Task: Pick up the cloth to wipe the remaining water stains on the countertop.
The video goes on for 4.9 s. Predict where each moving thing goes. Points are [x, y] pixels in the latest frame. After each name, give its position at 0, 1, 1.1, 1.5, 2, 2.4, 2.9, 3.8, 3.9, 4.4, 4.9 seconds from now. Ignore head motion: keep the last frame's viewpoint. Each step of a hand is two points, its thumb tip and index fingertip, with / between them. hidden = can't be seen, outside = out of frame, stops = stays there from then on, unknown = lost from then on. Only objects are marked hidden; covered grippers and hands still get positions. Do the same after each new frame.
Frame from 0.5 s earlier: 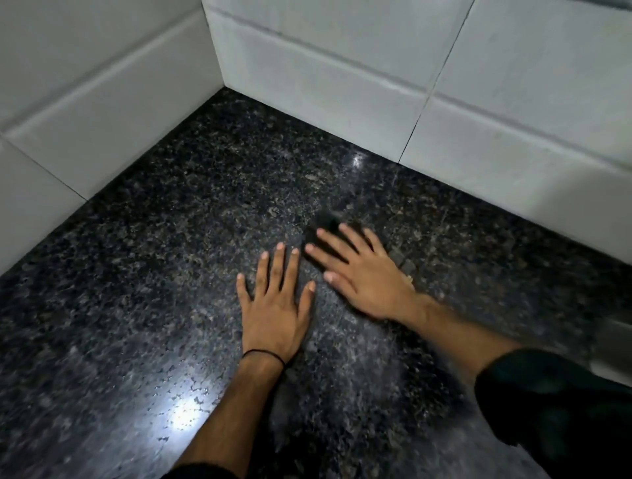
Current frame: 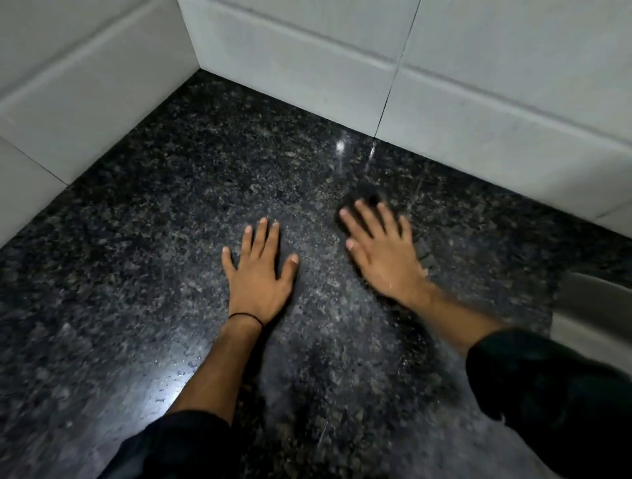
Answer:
dark checkered cloth: [378, 234] [285, 291] [283, 246] [201, 460] [315, 421] [494, 396] [523, 398] [404, 220] [381, 212] [551, 240] [399, 157]
left hand: [292, 253]/[275, 220] [128, 448]/[100, 416] [125, 453]/[95, 421] [102, 468]/[78, 438] [198, 478]/[176, 434] outside/[267, 449] [383, 449]/[366, 400] [347, 254]/[330, 226] [349, 247]/[325, 219] [349, 249]/[328, 222] [307, 234]/[285, 209]
right hand: [353, 237]/[350, 207] [269, 312]/[250, 279] [245, 258]/[242, 225] outside [292, 457]/[275, 411] [459, 406]/[461, 360] [505, 425]/[490, 381] [370, 217]/[374, 188] [348, 222]/[343, 195] [511, 221]/[536, 209] [385, 168]/[384, 144]

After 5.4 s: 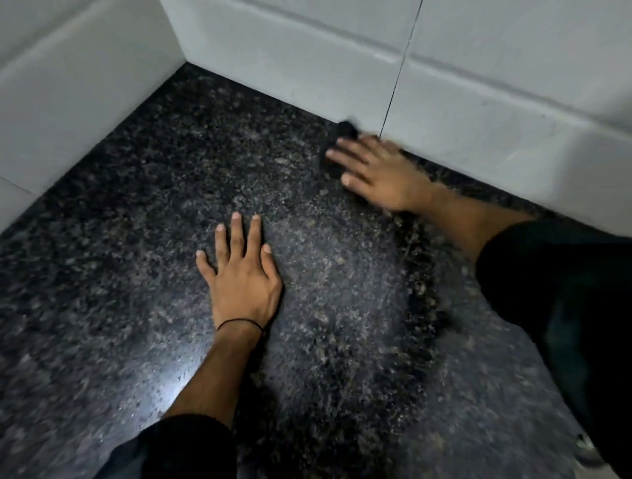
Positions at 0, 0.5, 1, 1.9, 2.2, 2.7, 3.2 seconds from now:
dark checkered cloth: [351, 158] [327, 325] [364, 381] outside outside outside outside
left hand: [265, 247]/[253, 217] [241, 247]/[230, 219] [289, 450]/[273, 394] outside outside outside outside
right hand: [345, 178]/[331, 152] [329, 361]/[299, 333] [340, 408]/[334, 359] outside outside outside outside

